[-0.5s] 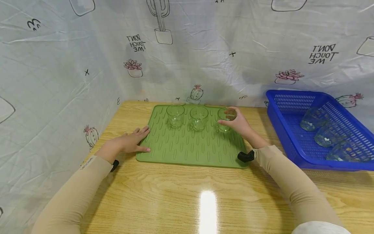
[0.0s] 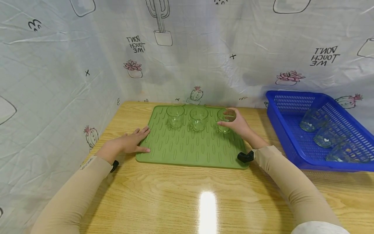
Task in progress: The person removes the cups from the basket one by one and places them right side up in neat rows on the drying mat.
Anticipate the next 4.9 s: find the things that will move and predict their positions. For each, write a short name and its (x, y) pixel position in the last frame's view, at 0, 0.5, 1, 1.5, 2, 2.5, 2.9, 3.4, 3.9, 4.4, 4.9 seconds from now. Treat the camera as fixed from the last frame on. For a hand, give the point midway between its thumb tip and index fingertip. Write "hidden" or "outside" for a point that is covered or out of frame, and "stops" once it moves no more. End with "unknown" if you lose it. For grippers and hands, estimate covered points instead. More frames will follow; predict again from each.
right hand: (221, 115) (223, 115) (224, 116) (225, 116) (226, 115) (229, 114) (239, 110) (242, 109) (243, 108) (256, 101) (274, 96)

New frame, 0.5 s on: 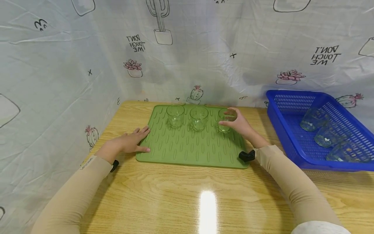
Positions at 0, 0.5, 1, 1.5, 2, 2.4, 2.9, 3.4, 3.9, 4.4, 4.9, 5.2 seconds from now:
right hand: (223, 115) (224, 115) (225, 115) (226, 114) (229, 113) (239, 110) (242, 108) (243, 108) (256, 100) (274, 95) (297, 87) (303, 85)

